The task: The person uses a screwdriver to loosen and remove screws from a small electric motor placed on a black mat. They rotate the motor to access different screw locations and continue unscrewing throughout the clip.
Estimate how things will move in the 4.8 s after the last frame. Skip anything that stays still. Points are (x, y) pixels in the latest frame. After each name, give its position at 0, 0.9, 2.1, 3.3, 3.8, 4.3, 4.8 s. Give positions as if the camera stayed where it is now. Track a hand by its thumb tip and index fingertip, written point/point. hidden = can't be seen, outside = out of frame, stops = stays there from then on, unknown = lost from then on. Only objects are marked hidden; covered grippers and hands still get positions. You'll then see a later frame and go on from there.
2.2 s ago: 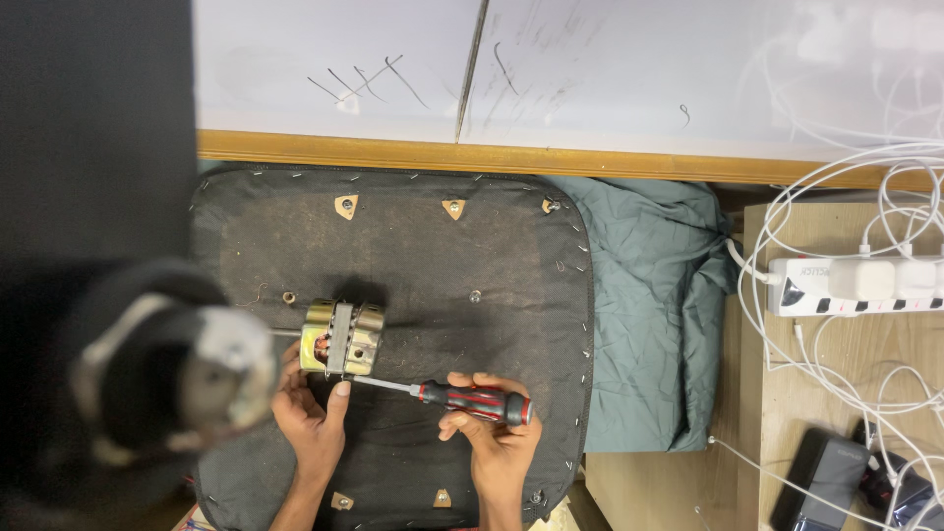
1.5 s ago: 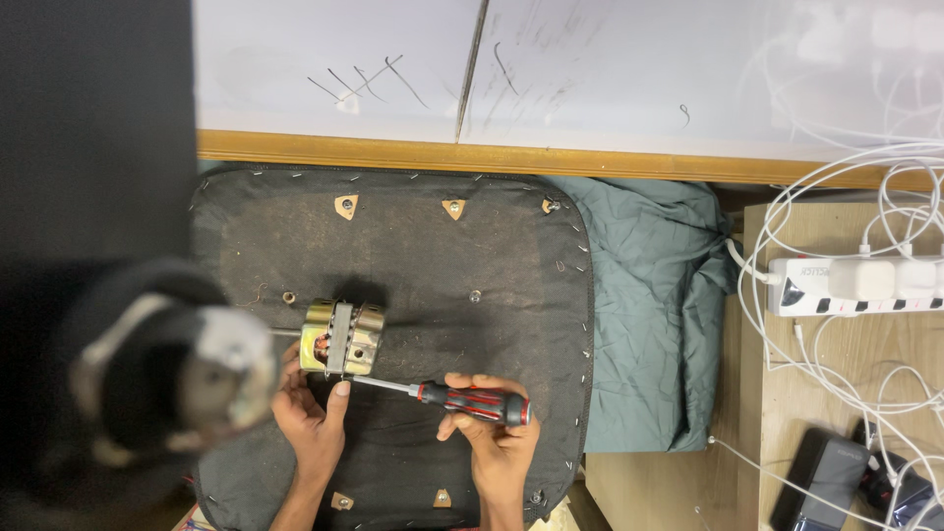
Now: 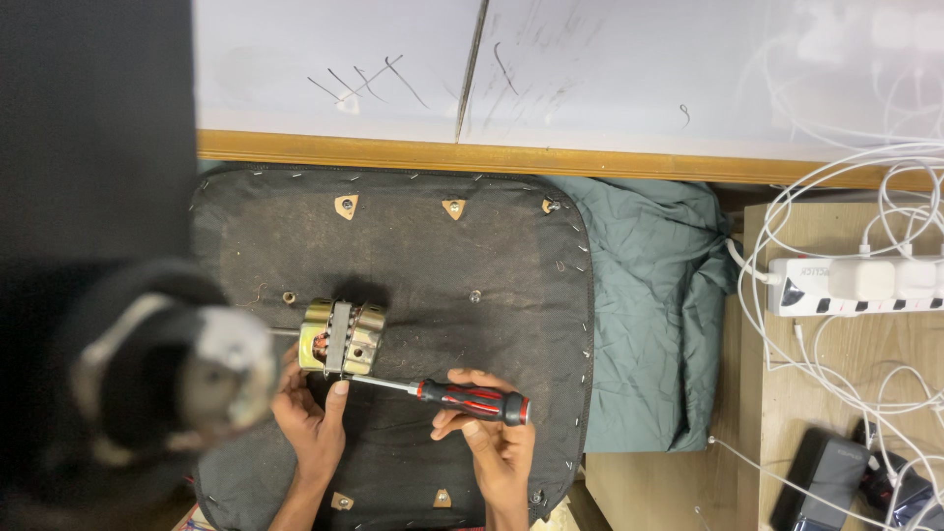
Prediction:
left hand: (342, 378)/(318, 356) (375, 379)/(293, 343) (383, 359)/(301, 324) (381, 369)/(308, 325) (379, 375)/(307, 320) (297, 332)/(311, 313) (297, 353)/(296, 311)
right hand: (467, 423)/(476, 383) (454, 406)/(480, 382) (464, 409)/(484, 368) (452, 407)/(482, 381) (459, 415)/(477, 372) (462, 416)/(480, 377) (465, 406)/(485, 375)

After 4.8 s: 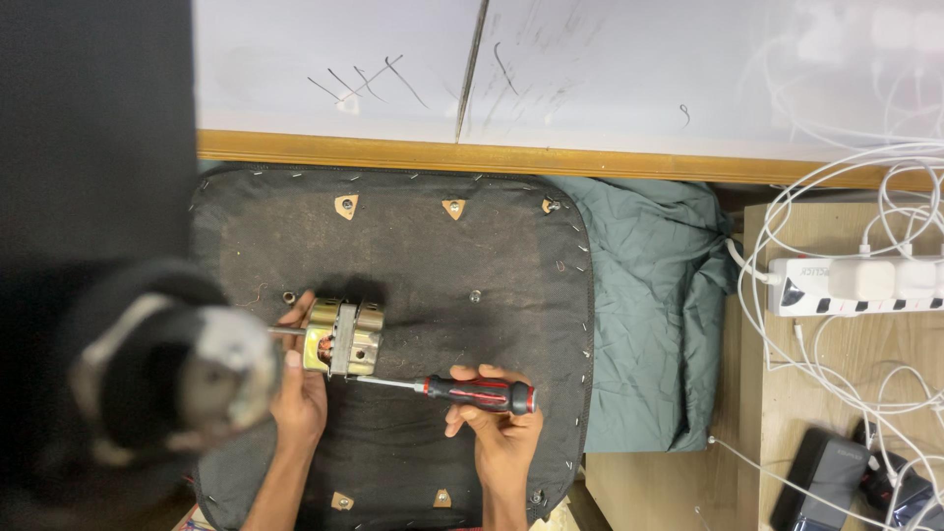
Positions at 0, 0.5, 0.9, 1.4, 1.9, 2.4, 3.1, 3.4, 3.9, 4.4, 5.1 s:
red and black screwdriver: (445, 388) (446, 388) (438, 382) (441, 391) (444, 385) (444, 382) (459, 364) (450, 351) (451, 342) (450, 321) (448, 330)
left hand: (296, 352)/(295, 310) (380, 374)/(271, 323) (372, 370)/(314, 338) (373, 371)/(291, 336) (373, 371)/(292, 335) (373, 372)/(292, 335) (365, 374)/(295, 318) (366, 376)/(297, 323) stops
right hand: (465, 405)/(484, 374) (467, 406)/(487, 369) (463, 406)/(479, 370) (449, 401)/(475, 377) (459, 386)/(482, 368) (460, 396)/(479, 371) (511, 384)/(507, 357) (505, 370)/(500, 347) (499, 361)/(509, 329) (487, 345)/(507, 308) (476, 344)/(505, 308)

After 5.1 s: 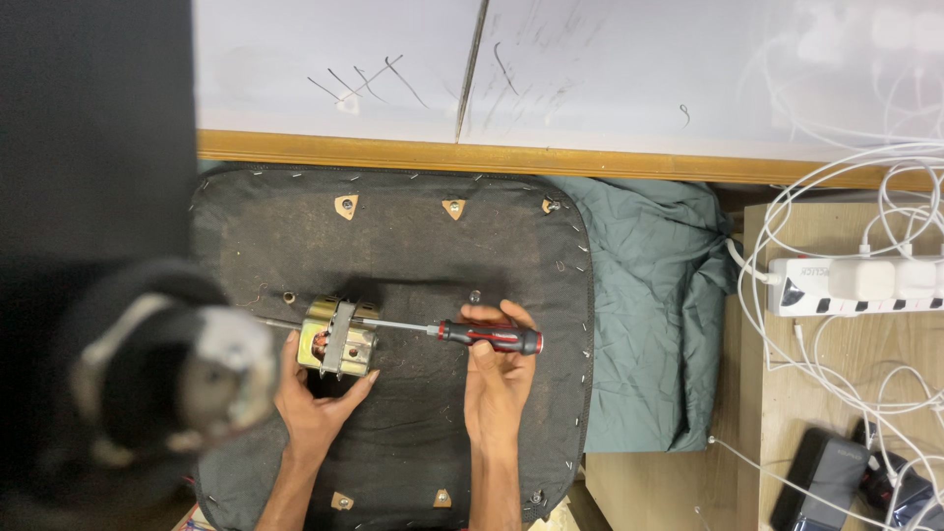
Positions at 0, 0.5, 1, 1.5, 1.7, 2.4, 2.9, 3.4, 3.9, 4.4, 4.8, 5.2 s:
right hand: (476, 344)/(505, 308) (477, 346)/(499, 313) (468, 348)/(496, 320) (472, 346)/(496, 317) (475, 353)/(501, 318) (471, 356)/(498, 320) (470, 344)/(489, 317) (475, 350)/(498, 316) (470, 347)/(494, 319) (470, 350)/(497, 317) (465, 354)/(492, 318) (466, 355)/(487, 322)

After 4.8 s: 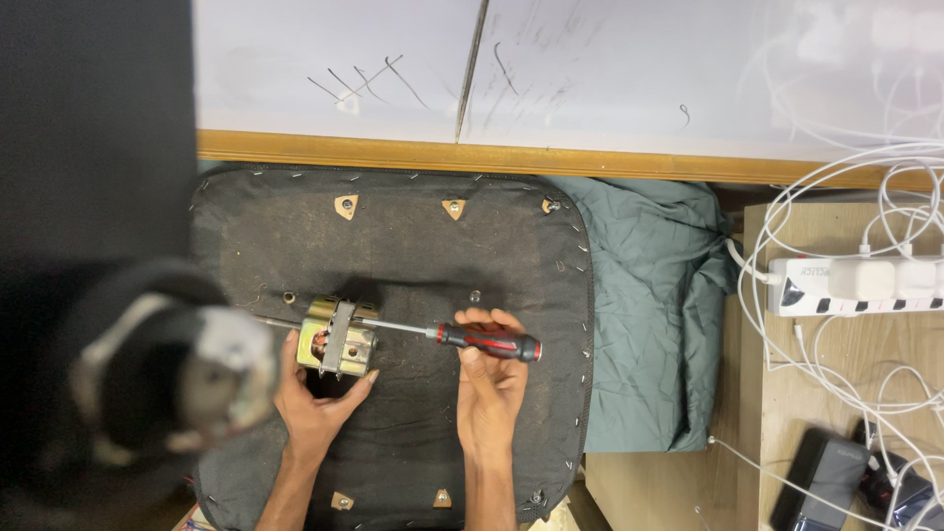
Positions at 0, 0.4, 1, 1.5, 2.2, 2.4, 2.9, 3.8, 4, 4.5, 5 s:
right hand: (465, 354)/(492, 318) (466, 355)/(488, 322) (461, 347)/(488, 320) (462, 363)/(490, 325) (456, 362)/(485, 324) stops

